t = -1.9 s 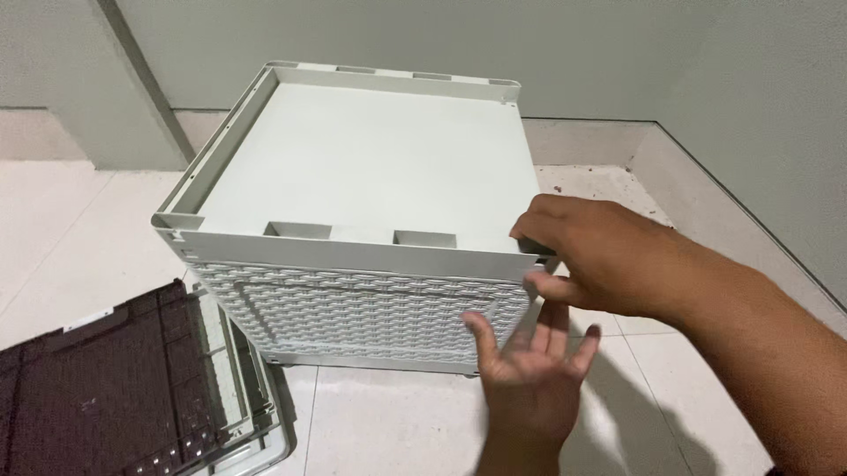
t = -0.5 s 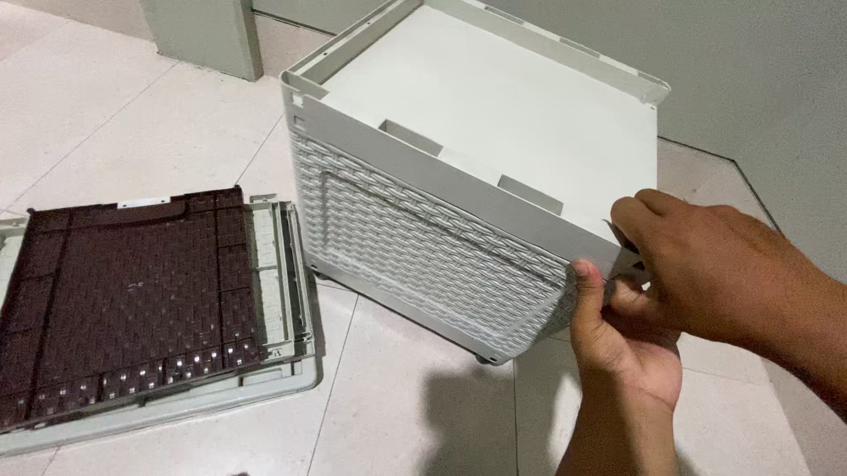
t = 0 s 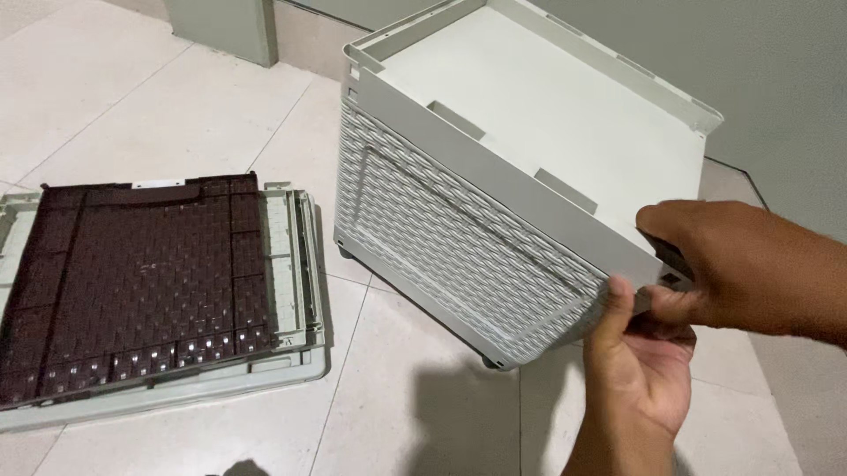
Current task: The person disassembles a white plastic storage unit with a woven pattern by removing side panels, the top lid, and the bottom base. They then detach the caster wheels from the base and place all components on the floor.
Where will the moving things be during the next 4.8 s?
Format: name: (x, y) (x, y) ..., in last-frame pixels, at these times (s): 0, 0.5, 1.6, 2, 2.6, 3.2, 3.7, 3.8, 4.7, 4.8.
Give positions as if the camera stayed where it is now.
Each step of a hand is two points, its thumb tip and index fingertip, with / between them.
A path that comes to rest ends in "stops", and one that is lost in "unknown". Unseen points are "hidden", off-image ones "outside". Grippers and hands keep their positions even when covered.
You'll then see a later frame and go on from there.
white plastic top tray panel: (543, 122) (537, 127) (555, 125) (611, 157) (624, 156) (584, 129) (594, 133) (588, 135) (540, 117) (549, 111)
white woven side panel: (463, 238) (453, 237) (471, 255) (540, 296) (583, 305) (581, 338) (582, 340) (578, 340) (590, 333) (575, 339)
plain white back panel: hidden hidden hidden hidden (407, 181) (418, 194) (425, 191) (427, 192) (446, 205) (446, 177)
white storage unit body with wheeled base: (417, 311) (413, 309) (424, 313) (500, 354) (408, 329) (413, 337) (413, 342) (414, 342) (427, 343) (533, 370)
left hand: (613, 277)/(629, 287) (609, 278)/(610, 293) (569, 299)/(566, 304) (417, 208)/(371, 202) (484, 238)/(448, 194) (487, 275)/(455, 208) (490, 278)/(463, 224) (494, 277)/(466, 222) (483, 273)/(481, 249) (446, 239)/(453, 204)
right hand: (647, 312)/(668, 266) (620, 317)/(645, 256) (658, 300)/(665, 255) (667, 315)/(677, 271) (644, 288)/(663, 209) (500, 275)/(497, 227) (529, 292)/(525, 241) (525, 290)/(519, 236) (542, 268)/(522, 216) (520, 278)/(479, 218)

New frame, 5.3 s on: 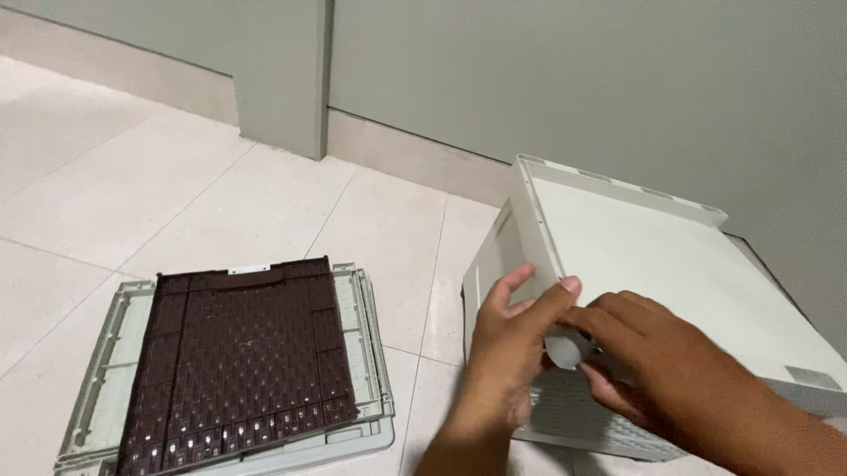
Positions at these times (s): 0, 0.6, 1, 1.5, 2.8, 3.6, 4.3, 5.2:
white plastic top tray panel: (655, 271) (677, 278) (687, 258) (510, 160) (282, 339) (313, 318) stops
white woven side panel: (589, 416) (589, 416) (589, 416) (589, 416) (589, 416) (589, 416) (589, 416) (669, 336)
plain white back panel: (492, 258) (492, 258) (492, 258) (492, 258) (492, 258) (492, 258) (492, 258) (559, 191)
white storage unit body with wheeled base: (582, 447) (582, 447) (582, 447) (582, 447) (582, 447) (582, 447) (582, 447) (673, 450)
left hand: (572, 284)/(527, 275) (592, 286)/(536, 268) (588, 292)/(534, 256) (318, 186)/(296, 168) (120, 416)/(104, 380) (229, 346)/(215, 308) (524, 412)/(494, 384) (748, 335)/(749, 268)
right hand: (578, 378)/(553, 317) (809, 348)/(825, 341) (833, 316)/(840, 311) (698, 224)/(687, 220) (415, 367)/(423, 346) (536, 447)/(526, 420) (782, 462)/(745, 454) (832, 431)/(770, 433)

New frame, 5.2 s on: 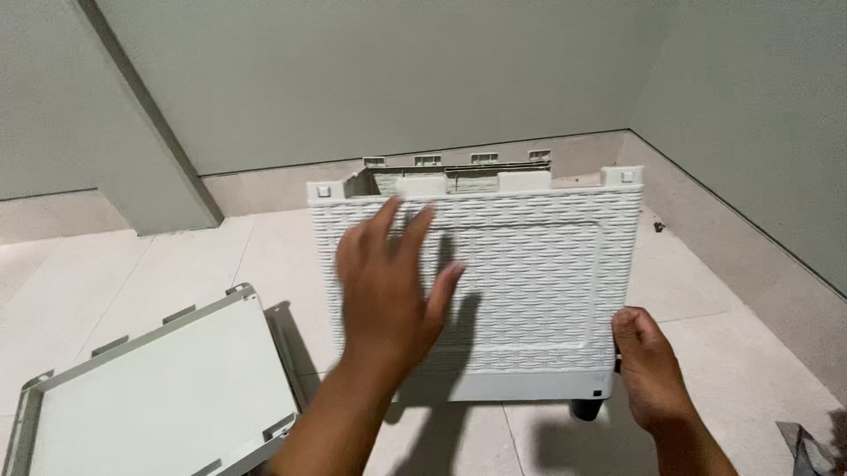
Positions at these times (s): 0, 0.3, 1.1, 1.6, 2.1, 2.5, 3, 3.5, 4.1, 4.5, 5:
white woven side panel: (483, 278) (462, 277) (452, 248) (447, 248) (443, 246) (447, 242) (451, 247) (447, 250) (502, 257) (511, 258) (467, 265)
plain white back panel: (355, 185) (350, 180) hidden hidden hidden hidden hidden hidden hidden hidden (337, 255)
white storage unit body with wheeled base: (496, 383) (490, 380) (481, 361) (475, 360) (471, 360) (469, 359) (471, 365) (470, 365) (503, 372) (503, 371) (455, 370)
left hand: (457, 271)/(424, 214) (524, 217)/(507, 156) (520, 186)/(497, 143) (511, 182)/(490, 142) (511, 177)/(485, 139) (513, 176)/(488, 138) (513, 181)/(492, 142) (505, 186)/(502, 114) (371, 374)/(342, 363) (361, 370)/(343, 346) (352, 376)/(335, 341)
right hand: (625, 306)/(598, 326) (616, 303)/(589, 319) (597, 347)/(585, 325) (592, 347)/(573, 335) (596, 342)/(578, 333) (596, 335)/(577, 335) (596, 319)/(577, 317) (604, 314)/(584, 311) (625, 317)/(612, 315) (625, 306)/(649, 286) (320, 209)/(327, 151)

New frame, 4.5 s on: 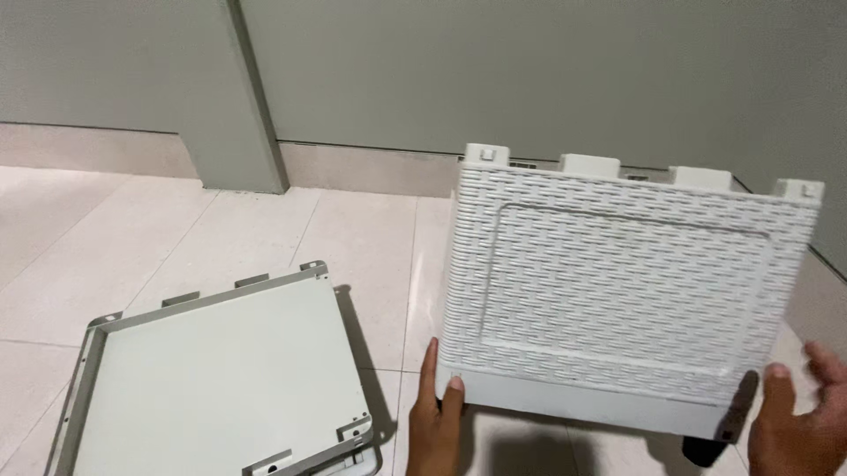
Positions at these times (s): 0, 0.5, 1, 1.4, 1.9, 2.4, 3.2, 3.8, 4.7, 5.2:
white woven side panel: (625, 284) (580, 283) (552, 283) (549, 280) (547, 286) (551, 275) (554, 300) (623, 365) (604, 383) (579, 384)
plain white back panel: hidden (450, 242) (450, 240) (452, 240) (450, 245) (454, 241) (453, 247) (457, 267) (461, 255) (451, 251)
white storage unit body with wheeled base: (596, 403) (528, 391) (508, 388) (507, 390) (504, 391) (506, 390) (508, 402) (516, 420) (547, 295) (556, 300)
left hand: (458, 369)/(434, 338) (453, 373)/(430, 331) (444, 371)/(424, 331) (447, 374)/(423, 331) (443, 376)/(422, 332) (447, 379)/(427, 337) (447, 376)/(427, 342) (447, 409)/(433, 376) (450, 402)/(427, 369) (444, 407)/(427, 370)
right hand: (780, 369)/(817, 352) (468, 191)/(486, 132) (446, 183)/(489, 149) (458, 176)/(488, 153) (457, 181)/(475, 155) (461, 171)/(477, 155) (457, 197)/(474, 175) (439, 285)/(465, 248) (562, 366)/(557, 327) (687, 439)/(691, 426)

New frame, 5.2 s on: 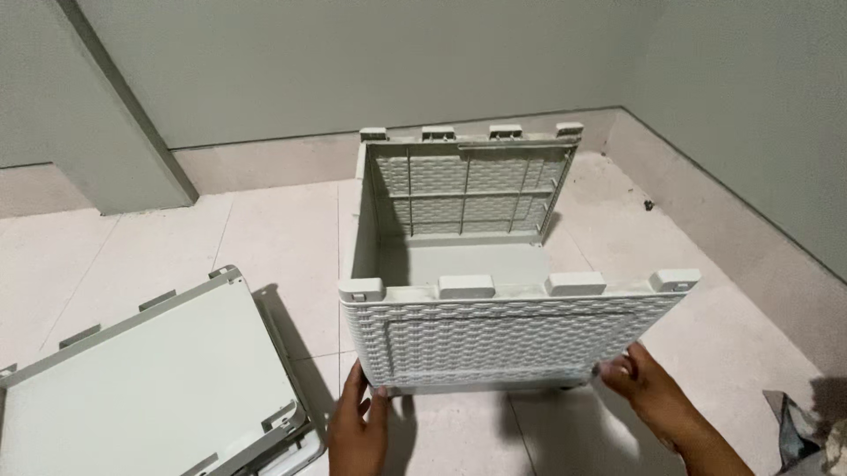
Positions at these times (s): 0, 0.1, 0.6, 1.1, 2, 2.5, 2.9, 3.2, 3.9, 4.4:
white woven side panel: (503, 333) (496, 335) (496, 336) (505, 341) (499, 323) (289, 282) (134, 383) (126, 466) (135, 446) (149, 437)
white storage unit body with wheeled base: (463, 262) (465, 260) (468, 260) (464, 266) (445, 320) stops
left hand: (380, 388)/(360, 357) (381, 389)/(361, 357) (387, 394)/(364, 362) (384, 390)/(368, 367) (356, 386)/(330, 360) outside outside outside outside outside
right hand: (601, 358)/(607, 345) (600, 352)/(610, 341) (599, 347)/(615, 332) (599, 347)/(622, 335) (602, 335)/(620, 328) (438, 320)/(453, 304) (311, 352)/(309, 341) (233, 372)/(233, 331) (247, 387)/(266, 356) (246, 374)/(261, 348)

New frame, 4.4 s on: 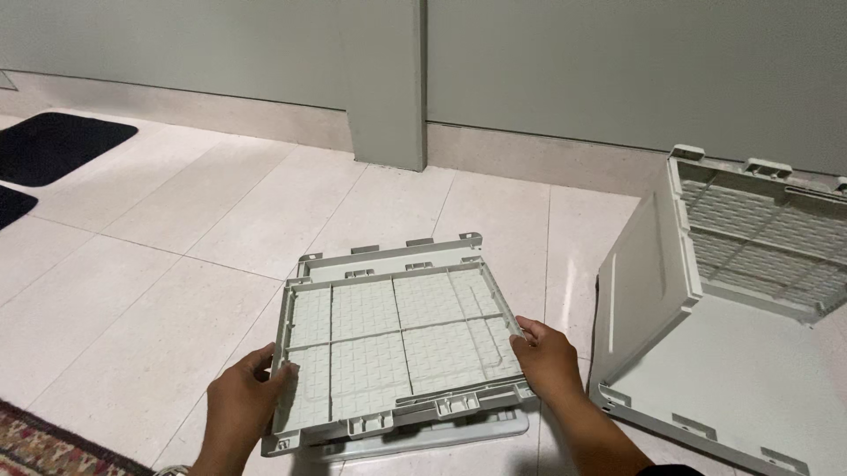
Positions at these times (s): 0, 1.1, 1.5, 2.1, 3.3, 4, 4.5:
plain white back panel: (642, 278) (642, 270) (644, 277) (656, 274) (430, 314) (417, 327) (419, 324)
white storage unit body with wheeled base: (721, 364) (721, 364) (769, 376) (768, 369) (734, 360) stops
left hand: (290, 370)/(272, 356) (583, 383)/(578, 345) (630, 400)/(585, 352) (640, 410)/(603, 367) (393, 360)/(368, 347) (376, 379)/(350, 366) (377, 378)/(340, 375)
right hand: (513, 337)/(519, 319) (639, 301)/(688, 270) (649, 307)/(672, 294) (664, 323)/(671, 327) (477, 398)/(415, 358) (440, 431)/(405, 371) (466, 456)/(463, 383)

